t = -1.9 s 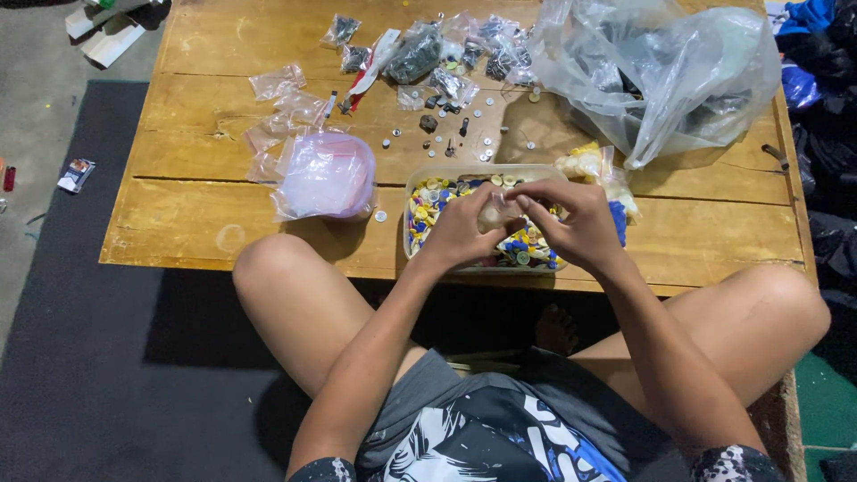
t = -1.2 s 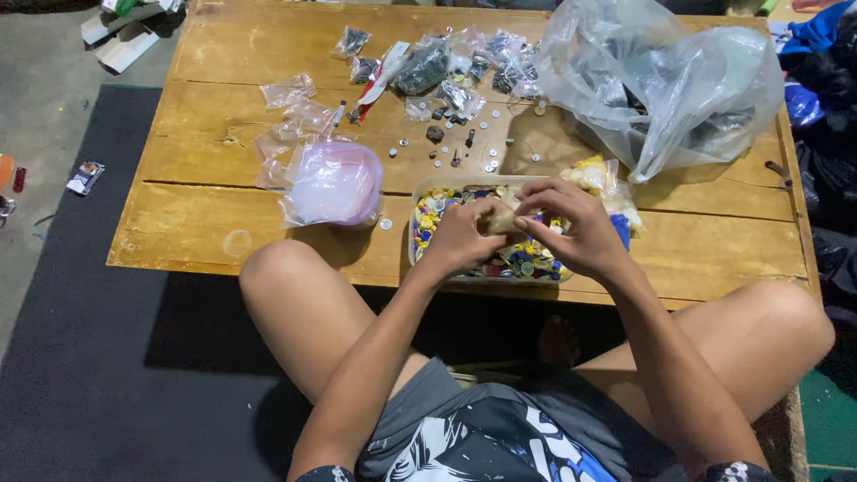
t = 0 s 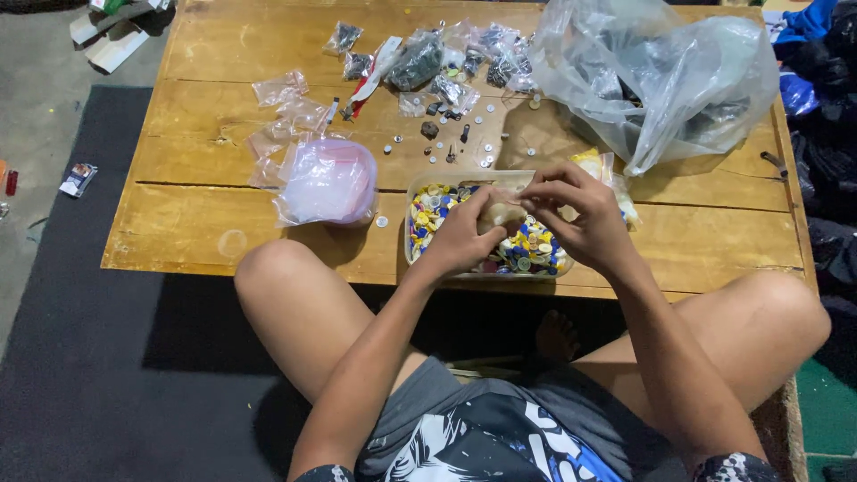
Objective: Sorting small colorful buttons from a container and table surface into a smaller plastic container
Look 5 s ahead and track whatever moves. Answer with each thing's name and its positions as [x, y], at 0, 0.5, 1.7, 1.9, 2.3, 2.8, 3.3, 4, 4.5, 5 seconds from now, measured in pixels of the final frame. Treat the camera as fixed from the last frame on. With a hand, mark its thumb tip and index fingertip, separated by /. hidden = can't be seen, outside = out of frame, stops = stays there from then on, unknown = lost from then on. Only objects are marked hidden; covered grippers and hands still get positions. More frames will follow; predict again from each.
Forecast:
small clear bag of cream buttons: [502, 212] [481, 202] [499, 214] [498, 214] [486, 203] [488, 212] [501, 221] stops
left hand: [509, 232]/[508, 208] [506, 202]/[493, 189] [506, 238]/[505, 209] [501, 231]/[503, 210] [516, 215]/[496, 197] [506, 219]/[501, 205] [513, 243]/[504, 216] [511, 242]/[517, 203] [512, 237]/[511, 215] [518, 250]/[518, 209]
right hand: [524, 202]/[519, 194] [517, 241]/[517, 229] [512, 222]/[502, 212] [522, 206]/[507, 195] [512, 252]/[507, 232] [517, 234]/[505, 230] [519, 213]/[523, 196] [524, 216]/[518, 212] [525, 219]/[522, 212] [530, 216]/[528, 211]

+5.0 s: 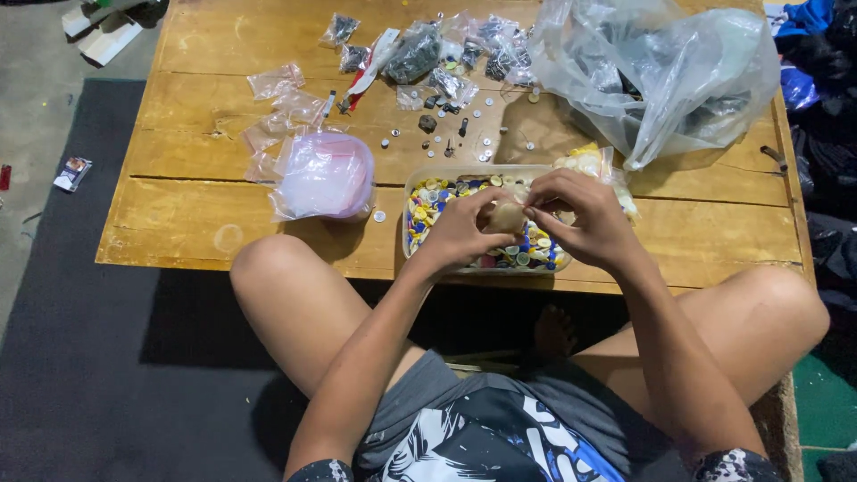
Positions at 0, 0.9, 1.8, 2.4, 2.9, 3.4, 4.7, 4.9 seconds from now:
small clear bag of cream buttons: [505, 216] [511, 209] [505, 215] [496, 215] [489, 205] [473, 194] [457, 186] [460, 188]
left hand: [517, 245]/[517, 204] [525, 231]/[518, 215] [521, 229]/[517, 213] [513, 236]/[513, 196] [510, 217]/[499, 198] [509, 195]/[492, 182] [483, 177]/[478, 179] [484, 179]/[480, 180]
right hand: [529, 210]/[527, 205] [534, 211]/[528, 199] [524, 217]/[506, 196] [516, 222]/[499, 198] [538, 208]/[508, 178] [512, 248]/[505, 240] [502, 226]/[500, 217] [500, 234]/[491, 217]

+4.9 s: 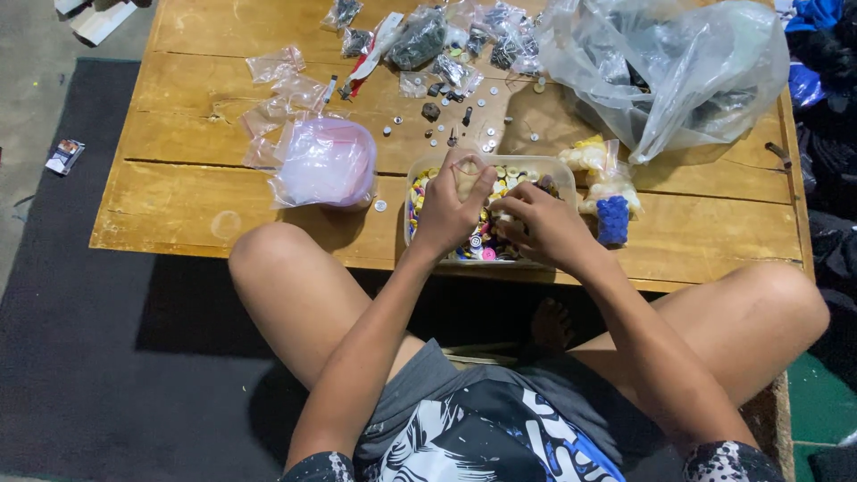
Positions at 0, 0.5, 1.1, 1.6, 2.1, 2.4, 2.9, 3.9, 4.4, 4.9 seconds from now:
small clear bag of cream buttons: [467, 178] [495, 199] [503, 206] [501, 203] [470, 181] [478, 184] [480, 188] [500, 203] [495, 200] [468, 174]
left hand: [492, 169]/[487, 170] [522, 214]/[507, 186] [526, 222]/[519, 192] [515, 226]/[512, 193] [491, 175]/[483, 172] [504, 185]/[486, 169] [497, 195]/[487, 174] [512, 226]/[503, 197] [505, 216]/[506, 193] [488, 174]/[476, 170]
right hand: [504, 227]/[496, 209] [538, 178]/[534, 157] [520, 212]/[516, 207] [524, 199]/[516, 195] [490, 244]/[481, 242] [487, 244]/[483, 233] [507, 235]/[505, 224] [517, 186]/[514, 184] [510, 208]/[500, 196] [481, 243]/[479, 232]

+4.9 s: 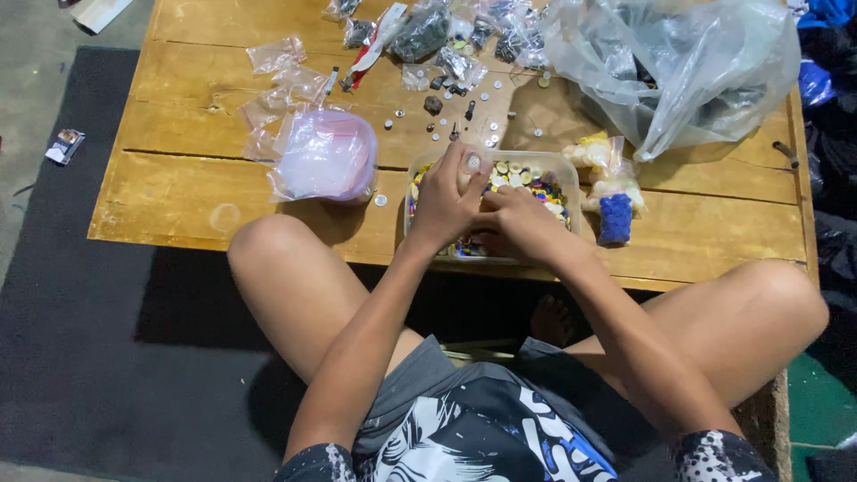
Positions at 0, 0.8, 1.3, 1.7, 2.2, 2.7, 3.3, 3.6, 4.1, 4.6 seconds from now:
small clear bag of cream buttons: [469, 167] [474, 174] [498, 192] [500, 198] [502, 196] [499, 194] [512, 193] stops
left hand: [490, 168]/[477, 163] [497, 170]/[484, 166] [507, 211]/[503, 188] [517, 224]/[508, 192] [514, 213]/[510, 185] [515, 214]/[516, 179] [524, 209]/[526, 187] [528, 215]/[519, 186] [516, 203]/[530, 176] [519, 209]/[535, 180]
right hand: [482, 238]/[479, 227] [498, 211]/[496, 205] [519, 184]/[516, 160] [514, 186]/[516, 178] [520, 179]/[516, 181] [518, 195]/[513, 186] [536, 189]/[529, 180] [530, 196]/[517, 182] [532, 191]/[525, 179] [527, 197]/[524, 178]

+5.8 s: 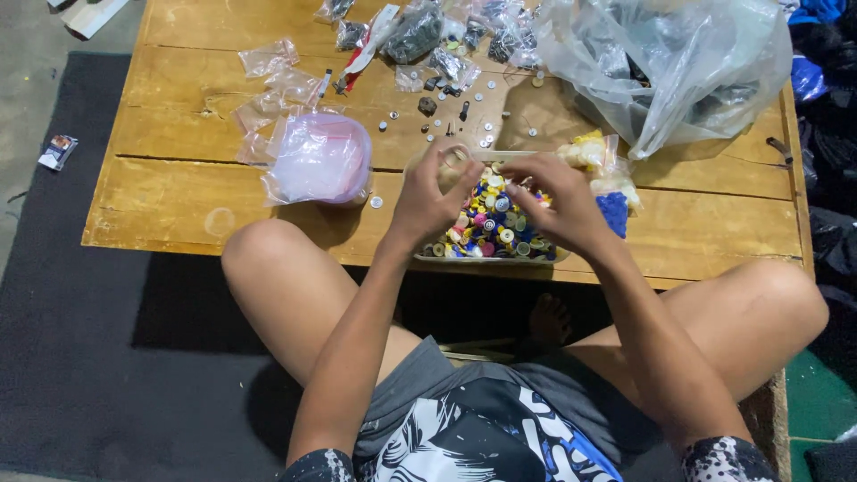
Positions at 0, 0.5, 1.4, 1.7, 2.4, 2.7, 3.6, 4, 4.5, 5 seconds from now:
small clear bag of cream buttons: [453, 169] [434, 156] [439, 152] [452, 162] [491, 186] [451, 160] [449, 160] [477, 179] [480, 178] [440, 158]
left hand: [483, 164]/[476, 157] [461, 153]/[443, 140] [458, 144]/[452, 127] [477, 160]/[460, 140] [495, 203]/[502, 174] [473, 158]/[466, 144] [466, 158]/[463, 143] [492, 197]/[486, 167] [500, 190]/[496, 167] [464, 153]/[453, 146]
right hand: [506, 189]/[498, 168] [459, 228]/[448, 218] [455, 219]/[455, 212] [489, 209]/[478, 207] [519, 166]/[511, 155] [489, 186]/[481, 173] [480, 204]/[469, 199] [515, 170]/[515, 149] [517, 159]/[510, 151] [457, 225]/[455, 216]

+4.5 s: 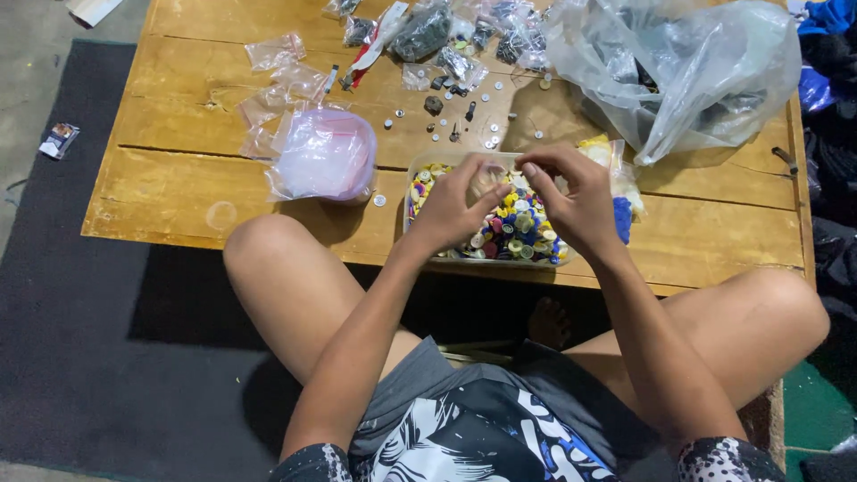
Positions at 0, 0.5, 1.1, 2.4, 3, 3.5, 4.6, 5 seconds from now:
small clear bag of cream buttons: [486, 181] [446, 160] [459, 168] [456, 164] [455, 165] [453, 166] [465, 167] [487, 187]
left hand: [505, 194]/[502, 170] [471, 155]/[459, 148] [483, 166]/[469, 156] [479, 161]/[463, 153] [478, 165]/[462, 153] [477, 161]/[461, 154] [490, 180]/[472, 156] [494, 207]/[490, 171]
right hand: [524, 162]/[517, 155] [460, 226]/[458, 218] [463, 231]/[466, 214] [483, 224]/[484, 205] [455, 231]/[461, 221] [484, 212]/[484, 210] [514, 189]/[505, 177] [507, 189]/[493, 179]

